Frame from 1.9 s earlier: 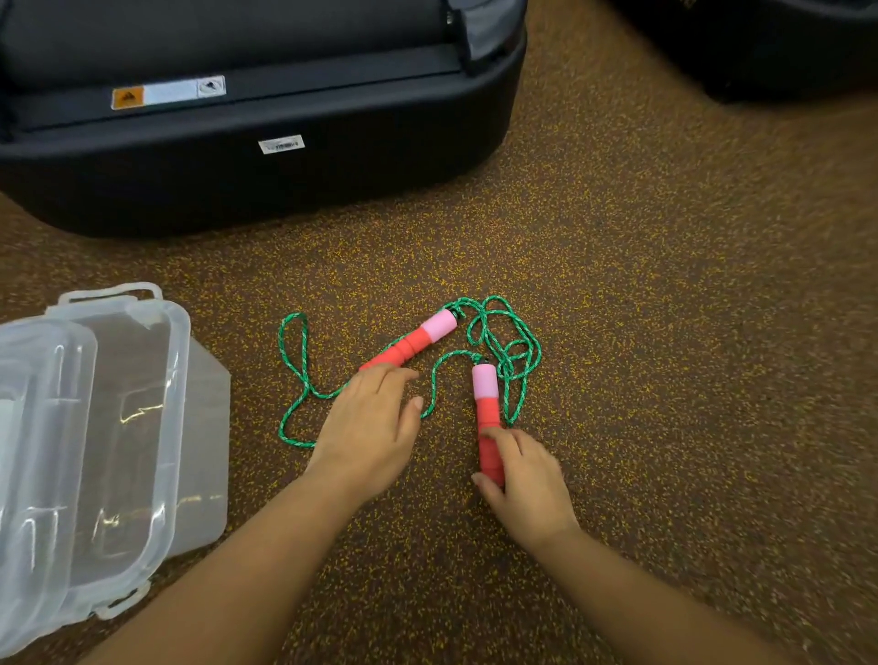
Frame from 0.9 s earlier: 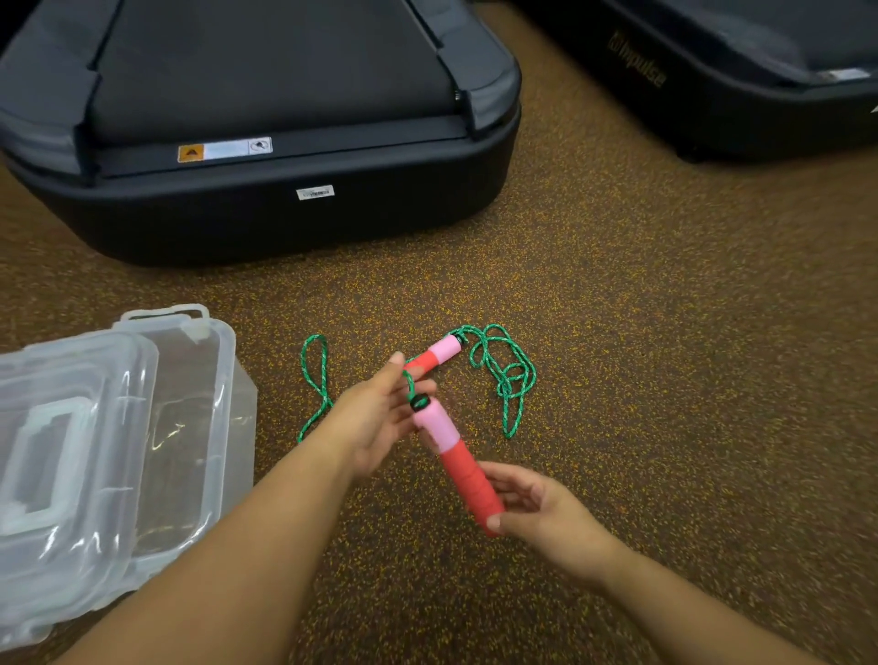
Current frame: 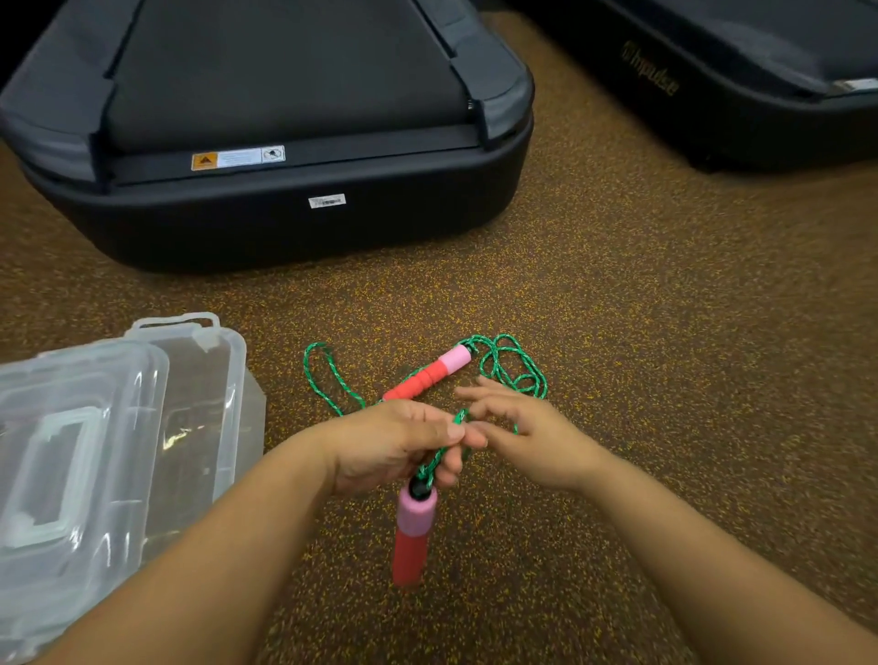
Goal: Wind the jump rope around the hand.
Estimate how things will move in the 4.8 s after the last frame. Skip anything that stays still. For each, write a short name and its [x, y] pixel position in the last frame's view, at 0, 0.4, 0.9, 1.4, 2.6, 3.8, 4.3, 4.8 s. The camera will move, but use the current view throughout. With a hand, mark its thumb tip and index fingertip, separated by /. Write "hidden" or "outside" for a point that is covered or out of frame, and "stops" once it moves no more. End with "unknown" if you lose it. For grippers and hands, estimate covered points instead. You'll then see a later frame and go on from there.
green jump rope with red and pink handles: [450, 431] [446, 409] [425, 387] [427, 394] [411, 391] [405, 368] [406, 368] [419, 397]
left hand: [468, 434]/[487, 448] [413, 340]/[492, 452] [394, 311]/[514, 433] [361, 296]/[505, 365] [360, 300]/[480, 372] [298, 289]/[447, 302] [294, 284]/[422, 302] [379, 291]/[489, 414]
right hand: [467, 430]/[458, 433] [469, 392]/[452, 390] [438, 341]/[435, 326] [479, 403]/[474, 420] [425, 372]/[429, 379] [448, 407]/[437, 435] [427, 413]/[456, 429] [442, 344]/[452, 348]

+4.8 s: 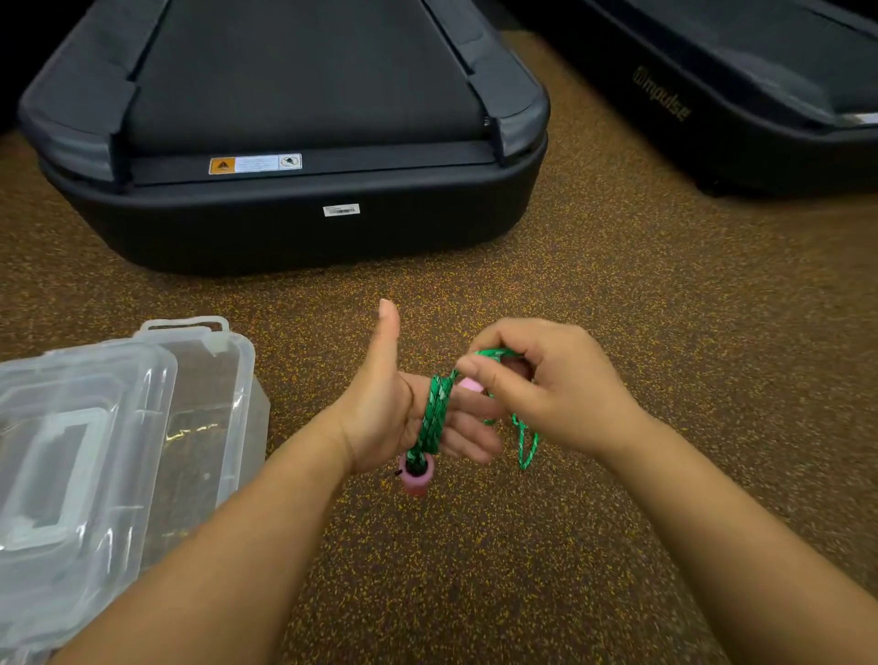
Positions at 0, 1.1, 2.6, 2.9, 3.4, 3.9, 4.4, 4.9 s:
green jump rope with red and pink handles: [435, 415] [422, 374] [421, 371] [433, 390] [446, 402] [428, 363] [445, 392] [433, 367]
left hand: [398, 305]/[501, 433] [330, 290]/[433, 315] [339, 278]/[434, 314] [388, 291]/[486, 363] [494, 354]/[518, 397] [387, 282]/[455, 307] [420, 297]/[463, 429] [365, 270]/[478, 355]
right hand: [460, 363]/[469, 366] [430, 421]/[451, 438] [462, 424]/[461, 458] [480, 371]/[472, 399] [484, 360]/[484, 394] [452, 418]/[453, 438] [490, 337]/[494, 356] [465, 388]/[444, 417]

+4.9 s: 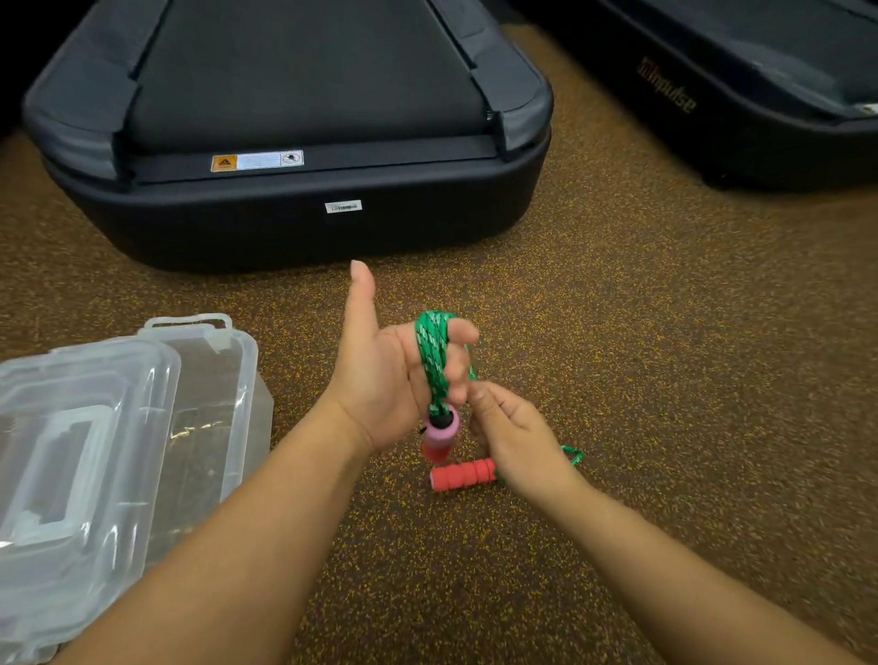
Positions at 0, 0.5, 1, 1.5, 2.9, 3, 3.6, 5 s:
green jump rope with red and pink handles: [435, 363] [443, 362] [450, 384] [439, 388] [407, 325] [416, 340] [442, 390] [428, 358]
left hand: [366, 265]/[480, 350] [384, 271]/[477, 316] [434, 287]/[494, 412] [501, 343]/[476, 383] [323, 241]/[412, 271] [350, 252]/[436, 291] [493, 351]/[514, 408] [435, 274]/[480, 327]
right hand: [468, 384]/[447, 413] [448, 408]/[444, 437] [477, 385]/[485, 397] [500, 338]/[491, 357] [432, 395]/[429, 401] [438, 377]/[432, 385] [490, 318]/[491, 347] [438, 393]/[453, 409]

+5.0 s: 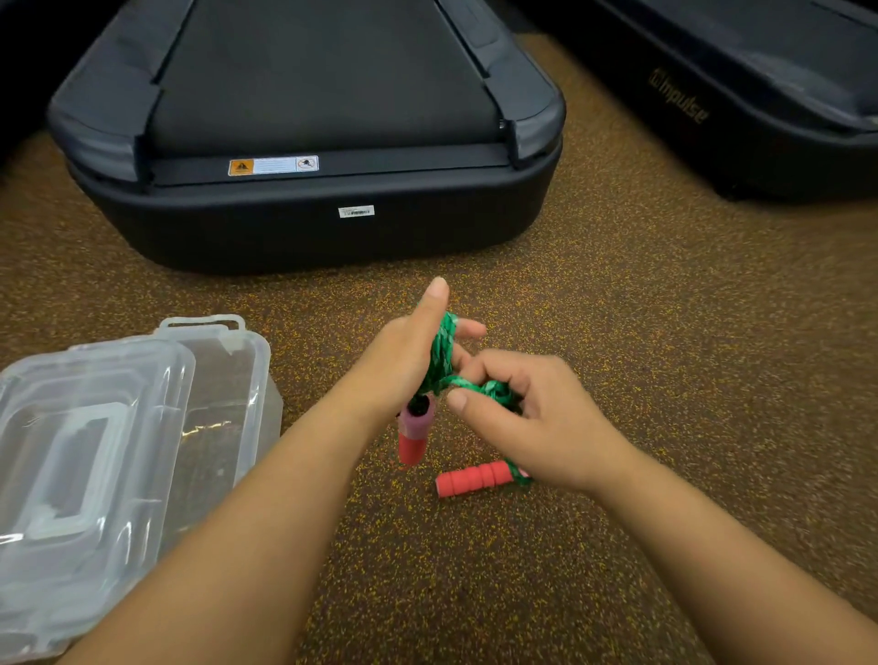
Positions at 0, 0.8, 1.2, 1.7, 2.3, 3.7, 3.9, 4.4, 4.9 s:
green jump rope with red and pink handles: [442, 363] [459, 345] [463, 347] [461, 350] [453, 333] [409, 340] [408, 342] [426, 362] [416, 326]
left hand: [450, 281]/[493, 334] [494, 357]/[470, 385] [488, 366]/[471, 389] [496, 373]/[491, 389] [485, 348]/[488, 369] [422, 266]/[439, 280] [423, 268]/[441, 282] [467, 305]/[481, 321] [421, 264]/[457, 265]
right hand: [452, 398]/[466, 414] [519, 358]/[501, 330] [521, 349]/[513, 337] [546, 315]/[554, 311] [485, 371]/[497, 317] [490, 376]/[483, 399] [475, 389]/[462, 405] [481, 337]/[469, 308] [441, 412]/[478, 432]

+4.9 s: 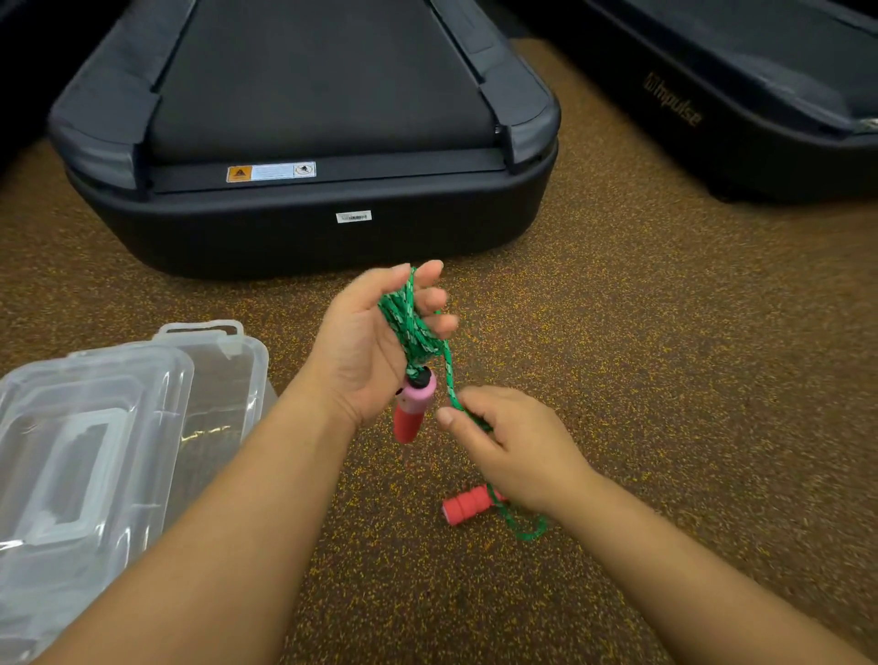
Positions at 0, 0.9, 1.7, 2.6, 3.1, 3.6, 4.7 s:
green jump rope with red and pink handles: [412, 330] [451, 376] [419, 328] [451, 373] [443, 366] [429, 334] [457, 382]
left hand: [416, 270]/[452, 270] [482, 326]/[508, 400] [420, 263]/[459, 274] [475, 298]/[503, 406] [475, 318]/[500, 342] [428, 275]/[460, 278] [496, 346]/[494, 401]
right hand: [437, 415]/[474, 435] [489, 317]/[497, 348] [470, 395]/[466, 427] [506, 310]/[499, 338] [482, 338]/[467, 372] [451, 403]/[441, 436] [507, 311]/[511, 357]

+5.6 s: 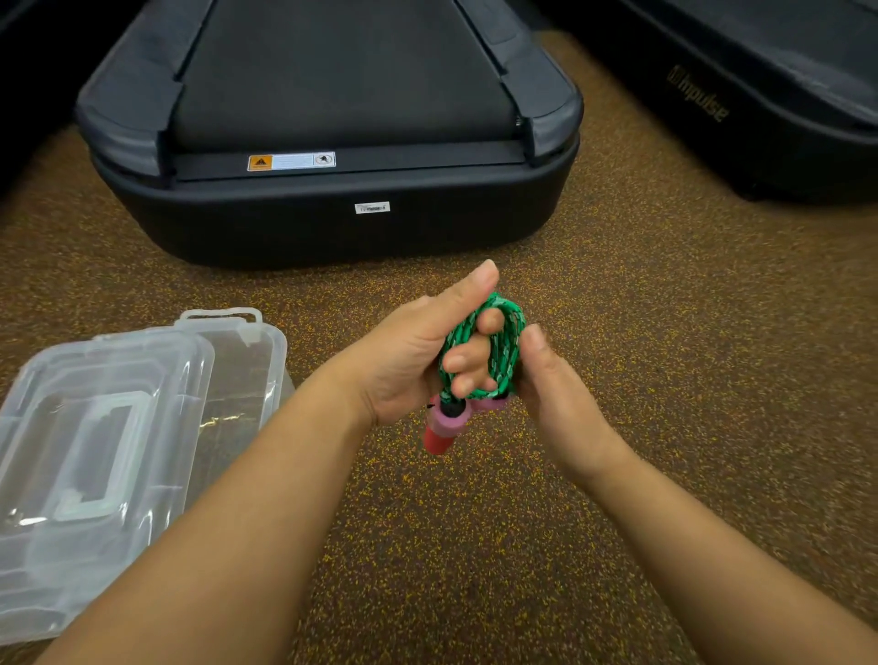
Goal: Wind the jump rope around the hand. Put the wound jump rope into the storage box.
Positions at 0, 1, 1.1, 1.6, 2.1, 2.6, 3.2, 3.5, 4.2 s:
green jump rope with red and pink handles: [491, 351] [491, 347] [497, 345] [523, 342] [503, 327] [502, 325] [398, 347] [320, 364] [122, 411]
left hand: [500, 266]/[492, 334] [523, 385]/[537, 379] [524, 383]/[529, 381] [514, 379]/[524, 376] [498, 333]/[503, 286] [494, 320]/[512, 286] [396, 345]/[422, 292] [300, 365]/[328, 305] [113, 377]/[136, 332]
right hand: [516, 327]/[458, 347] [501, 348]/[493, 367] [509, 348]/[489, 354] [517, 349]/[500, 316] [522, 329]/[510, 317] [525, 282]/[510, 270] [389, 297]/[396, 283] [303, 308]/[309, 293] [95, 361]/[112, 334]

